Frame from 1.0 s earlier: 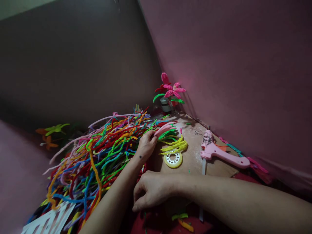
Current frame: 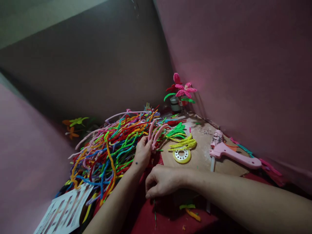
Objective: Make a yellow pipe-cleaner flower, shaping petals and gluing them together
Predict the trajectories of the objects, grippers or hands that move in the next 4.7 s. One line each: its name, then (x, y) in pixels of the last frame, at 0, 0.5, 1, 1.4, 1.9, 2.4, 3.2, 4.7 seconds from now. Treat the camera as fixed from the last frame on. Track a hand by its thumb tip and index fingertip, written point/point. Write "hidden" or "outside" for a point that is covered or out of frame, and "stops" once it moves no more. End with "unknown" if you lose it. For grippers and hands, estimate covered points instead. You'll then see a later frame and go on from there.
bunch of pink pipe-cleaner petals: (156, 135) (164, 139) stops
thin wire flower stem: (155, 211) (155, 211) (154, 198) (153, 189) (151, 184) (133, 162) (156, 151) (165, 160)
left hand: (155, 138)/(155, 139) (157, 140)/(159, 138) (156, 191)/(160, 176) (154, 185)/(148, 188) (141, 196)/(142, 199) (134, 174)/(133, 175) (158, 158)/(159, 157) (166, 166)/(170, 172)
right hand: (148, 198)/(147, 198) (149, 201)/(151, 201) (150, 182)/(151, 185) (147, 160)/(148, 161) (155, 161)/(152, 159) (152, 161)/(147, 162) (192, 141)/(188, 142) (172, 154)/(171, 156)

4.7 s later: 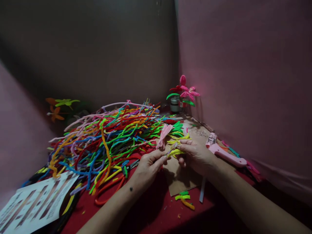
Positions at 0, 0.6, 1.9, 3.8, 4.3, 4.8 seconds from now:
thin wire flower stem: (168, 152) (164, 151) (151, 144) (153, 148) (153, 148) (148, 145)
yellow pipe-cleaner petal: (175, 153) (173, 156) (166, 143) stops
left hand: (169, 157)/(172, 163) (168, 157)/(169, 164) (161, 153)/(160, 152) (164, 158)/(165, 156) (165, 158)/(165, 155) (160, 154)/(159, 153)
right hand: (176, 146)/(174, 149) (173, 154)/(174, 152) (218, 155)/(217, 144) unknown

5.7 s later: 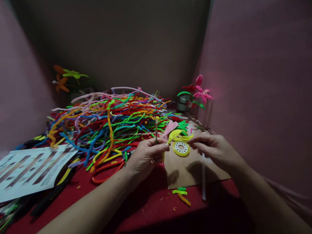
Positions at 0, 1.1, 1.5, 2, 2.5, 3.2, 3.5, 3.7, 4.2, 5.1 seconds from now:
thin wire flower stem: (156, 133) (165, 133) (169, 136) (170, 139) (170, 141) (170, 141) (170, 141) (164, 151) (162, 138) (156, 134)
yellow pipe-cleaner petal: (175, 135) (175, 135) (174, 138) (175, 138) (174, 139) (175, 140) (177, 142) (174, 137) (160, 135) (154, 130)
left hand: (169, 146)/(167, 146) (165, 137)/(167, 141) (168, 140)/(171, 142) (170, 143)/(172, 144) (171, 145)/(174, 146) (172, 145)/(174, 150) (171, 145)/(174, 148) (168, 142)/(171, 151) (161, 135)/(163, 144) (156, 130)/(159, 139)
right hand: (195, 143)/(190, 143) (181, 135)/(181, 133) (177, 140)/(179, 137) (179, 138)/(179, 137) (179, 139)/(180, 137) (176, 142)/(178, 139) (176, 146)/(178, 141) (178, 147)/(181, 135) (193, 121)/(194, 117) (187, 134)/(185, 137)

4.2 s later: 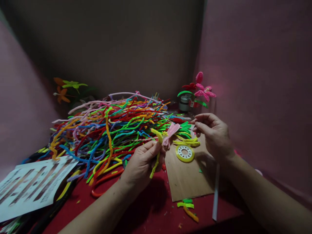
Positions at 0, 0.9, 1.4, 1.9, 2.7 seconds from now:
thin wire flower stem: (161, 146) (155, 141) (167, 150) (167, 149) (159, 151)
yellow pipe-cleaner petal: (159, 142) (152, 137) (165, 144) (165, 143) (158, 141)
yellow pipe-cleaner petal: (188, 142) (185, 139) (178, 154) (179, 153) (178, 137)
left hand: (160, 143)/(163, 153) (154, 138)/(158, 147) (166, 147)/(173, 155) (167, 147)/(171, 156) (160, 142)/(168, 143)
right hand: (195, 123)/(197, 119) (189, 137)/(188, 141) (179, 150)/(181, 148) (183, 149)/(183, 147) (237, 168)/(234, 154)

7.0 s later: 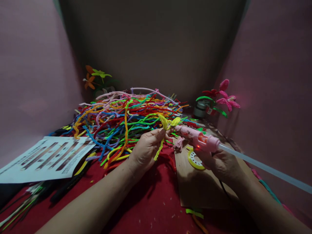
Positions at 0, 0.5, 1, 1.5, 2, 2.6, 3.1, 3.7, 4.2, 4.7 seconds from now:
pink hot glue gun: (200, 138) (202, 139) (216, 148) (225, 154) (230, 155) (239, 157) stops
thin wire flower stem: (165, 135) (164, 135) (158, 137) (158, 139) (160, 141) (163, 170) (164, 174) (175, 150) (178, 160) (179, 159)
yellow pipe-cleaner petal: (164, 127) (164, 127) (158, 123) (159, 123) (161, 124) (172, 133) (176, 137) (176, 137) (181, 141) (182, 141)
yellow pipe-cleaner petal: (175, 122) (174, 122) (169, 117) (171, 118) (175, 119) (192, 132) (196, 140) (197, 140) (189, 142) (190, 141)
left hand: (165, 130)/(169, 137) (164, 130)/(169, 136) (162, 128)/(164, 128) (162, 127)/(167, 123) (164, 128)/(170, 125) (175, 137)/(184, 141) (179, 143)/(186, 143) (177, 141)/(181, 151) (183, 146)/(189, 156) (182, 145)/(190, 157)
right hand: (195, 151)/(188, 139) (197, 147)/(190, 132) unknown

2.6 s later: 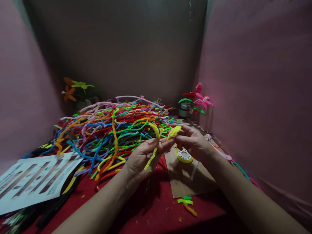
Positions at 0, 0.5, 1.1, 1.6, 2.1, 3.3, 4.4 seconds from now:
thin wire flower stem: (152, 169) (153, 172) (162, 149) (165, 157) (166, 157) hidden (163, 169)
yellow pipe-cleaner petal: (157, 135) (161, 138) (162, 138) (166, 141) (167, 141) (167, 143) (169, 141)
yellow pipe-cleaner petal: (174, 132) (178, 138) (178, 138) (172, 141) (173, 140) (180, 143) (183, 144)
left hand: (160, 139)/(167, 140) (165, 143)/(170, 142) (162, 141)/(167, 150) (168, 145)/(173, 152) (167, 144)/(175, 153) (171, 150)/(170, 163) (172, 150)/(172, 156)
right hand: (177, 137)/(172, 127) (178, 143)/(175, 135) (181, 136)/(182, 137) (174, 140)/(176, 141) (175, 140)/(176, 140) (171, 148)/(173, 148) (174, 149)/(173, 153)

